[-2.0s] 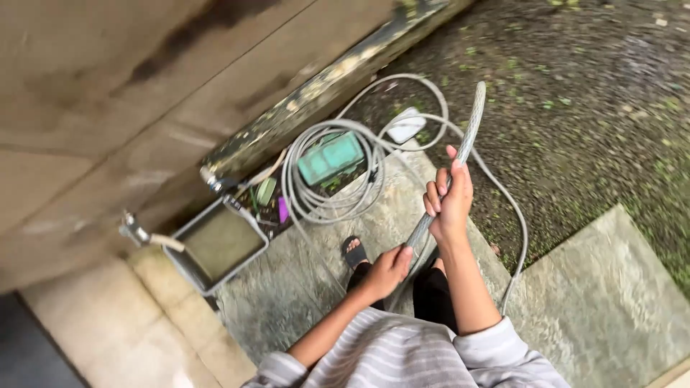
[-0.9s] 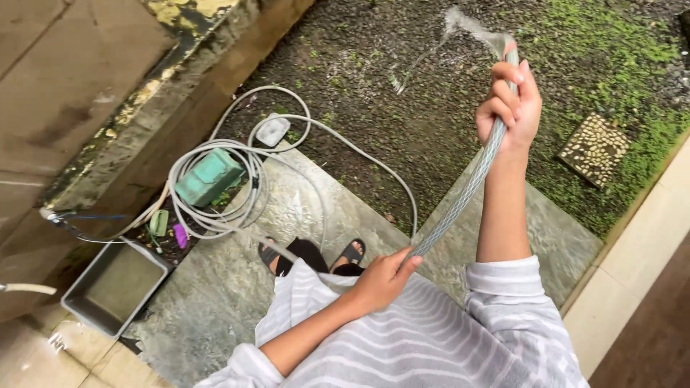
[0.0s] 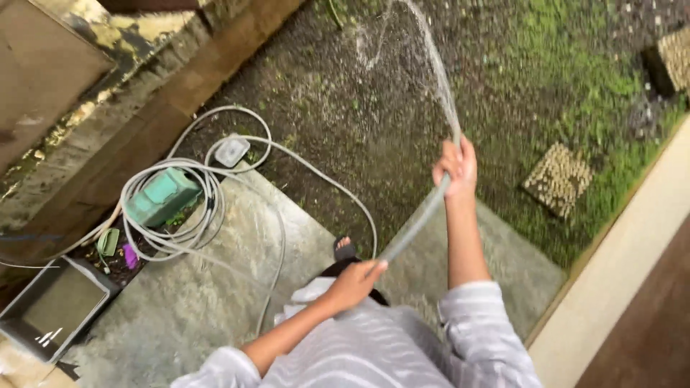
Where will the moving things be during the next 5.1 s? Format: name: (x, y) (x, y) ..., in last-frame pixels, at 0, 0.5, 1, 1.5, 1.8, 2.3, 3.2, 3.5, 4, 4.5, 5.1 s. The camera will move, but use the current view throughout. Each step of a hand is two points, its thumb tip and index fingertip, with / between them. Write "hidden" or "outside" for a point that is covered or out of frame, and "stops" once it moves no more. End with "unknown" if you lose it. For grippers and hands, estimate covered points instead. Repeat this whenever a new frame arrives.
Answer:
grey garden hose: (416, 223) (444, 218) (482, 167) (470, 172) (476, 174) (479, 170) (461, 200) (447, 215) (495, 197) (580, 158) (637, 147)
left hand: (380, 265)/(385, 272) (430, 250)/(419, 276) (481, 180)/(482, 208) (475, 186)/(478, 209) (475, 187)/(481, 212) (479, 181)/(479, 207) (465, 206)/(467, 231) (451, 223)/(457, 247) (503, 205)/(502, 228) (591, 164)/(586, 188) (657, 148)/(647, 170)
right hand: (462, 136)/(462, 151) (471, 140)/(475, 153) (478, 107)/(485, 120) (456, 129)/(458, 132) (466, 126)/(473, 133) (470, 115)/(478, 125) (456, 159)/(455, 161) (435, 181)/(441, 186) (485, 161)/(492, 167) (573, 119)/(579, 125) (631, 112)/(634, 117)

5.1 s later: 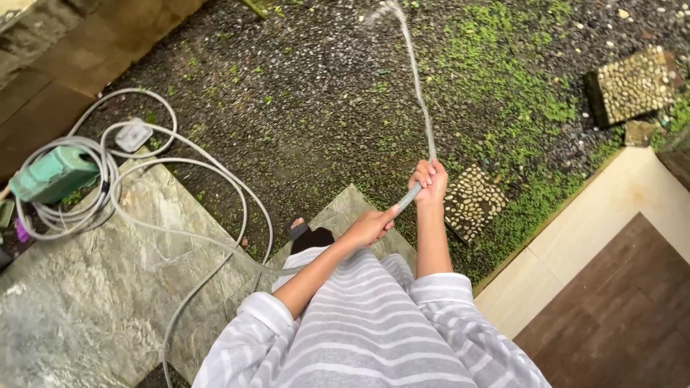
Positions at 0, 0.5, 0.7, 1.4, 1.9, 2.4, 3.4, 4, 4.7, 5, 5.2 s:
grey garden hose: (408, 199) (435, 179) (437, 144) (384, 101) (387, 79) (429, 39) outside outside outside outside outside
left hand: (397, 208)/(386, 229) (426, 183)/(411, 203) (438, 139)/(428, 157) (440, 21)/(430, 10) (435, 1)/outside outside outside outside outside outside outside
right hand: (431, 158)/(430, 164) (464, 142)/(464, 146) (469, 100)/(469, 112) (432, 26)/(427, 45) outside/(428, 11) outside outside outside outside outside outside

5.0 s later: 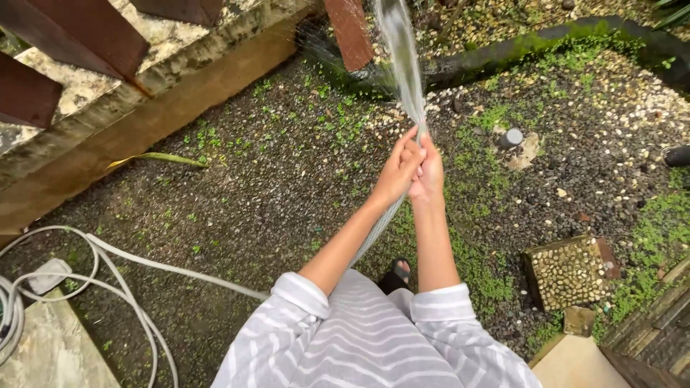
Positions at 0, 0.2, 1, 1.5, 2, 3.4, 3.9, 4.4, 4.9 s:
grey garden hose: (382, 224) (403, 222) (477, 217) (470, 221) (444, 233) (435, 238) (452, 239) (459, 237) (479, 227)
left hand: (426, 149)/(417, 124) (451, 150)/(443, 127) (540, 147)/(530, 122) (536, 152)/(519, 125) (499, 169)/(475, 149) (493, 180)/(469, 160) (521, 183)/(498, 160) (527, 183)/(507, 158) (557, 162)/(541, 129)
right hand: (423, 126)/(418, 139) (443, 134)/(444, 158) (546, 117)/(544, 148) (526, 125)/(517, 133) (479, 146)/(481, 166) (461, 165)/(463, 181) (504, 156)/(503, 174) (516, 157)/(512, 168) (560, 127)/(557, 118)

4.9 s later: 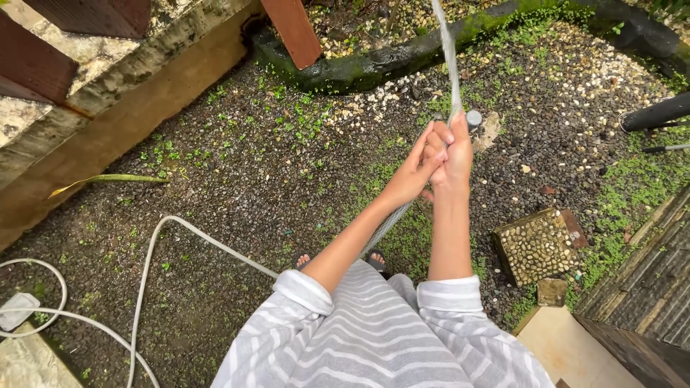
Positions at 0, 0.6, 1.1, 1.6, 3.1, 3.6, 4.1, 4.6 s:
grey garden hose: (389, 224) (413, 218) (430, 220) (440, 227) (460, 183) (424, 169) (429, 170) (448, 118)
left hand: (444, 154)/(432, 120) (502, 134)/(490, 82) (508, 138)/(494, 94) (505, 155)/(489, 123) (551, 82)/(537, 42) (470, 72)/(453, 44) (459, 90)/(445, 72) (513, 3)/outside
right hand: (458, 115)/(454, 106) (528, 76)/(529, 54) (522, 92)/(523, 68) (504, 118)/(506, 112) (562, 40)/(567, 17) (477, 34)/(475, 13) (462, 63)/(460, 53) outside

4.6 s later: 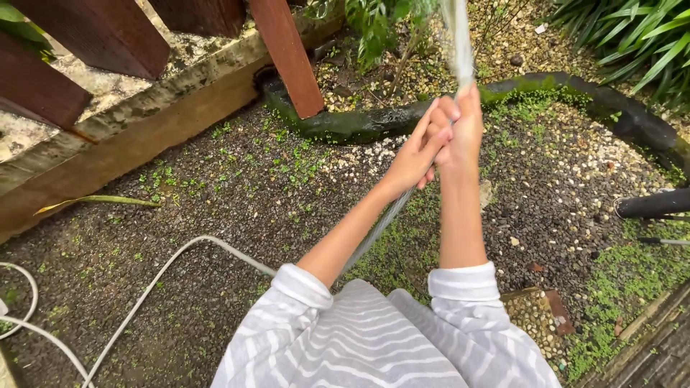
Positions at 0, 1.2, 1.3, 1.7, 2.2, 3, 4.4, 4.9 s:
grey garden hose: (386, 220) (386, 215) (383, 209) (363, 198) (358, 221) (363, 240) (398, 195) (407, 161)
left hand: (445, 132)/(437, 102) (436, 127)/(427, 97) (440, 116)/(425, 80) (406, 99)/(392, 64) (385, 135)/(375, 110) (393, 157)/(382, 131) (487, 95)/(474, 45) outside
right hand: (467, 87)/(464, 70) (451, 88)/(455, 71) (456, 68)/(455, 45) (422, 49)/(425, 27) (397, 94)/(400, 80) (407, 115)/(407, 98) (520, 30)/(528, 5) outside

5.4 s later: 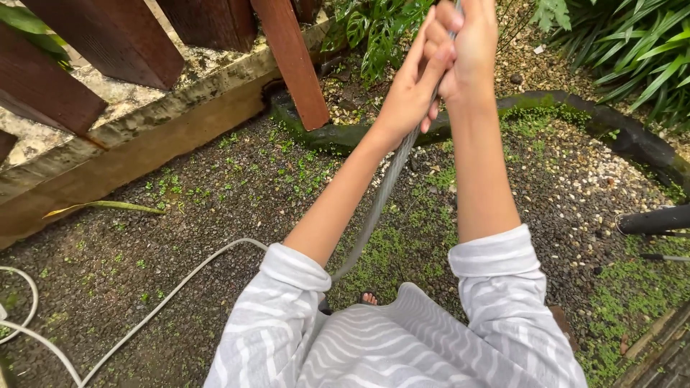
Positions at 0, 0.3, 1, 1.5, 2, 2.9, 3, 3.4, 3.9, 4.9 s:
grey garden hose: (392, 176) (398, 205) (400, 249) (362, 267) (347, 281) (434, 235) (438, 236) (446, 242) (458, 202) (453, 211)
left hand: (452, 50)/(433, 9) (456, 100)/(440, 65) (443, 170)/(437, 149) (389, 192)/(384, 180) (375, 206)/(373, 198) (474, 154)/(462, 142) (471, 160)/(459, 150) (471, 175)/(459, 169) (527, 122)/(519, 103) (530, 137)/(518, 129)
right hand: outside (470, 52)/(469, 32) (460, 137)/(463, 123) (399, 169)/(404, 160) (386, 187)/(390, 180) (481, 134)/(479, 121) (477, 142)/(475, 129) (472, 158)/(472, 154) (545, 95)/(549, 78) (544, 125)/(547, 116)

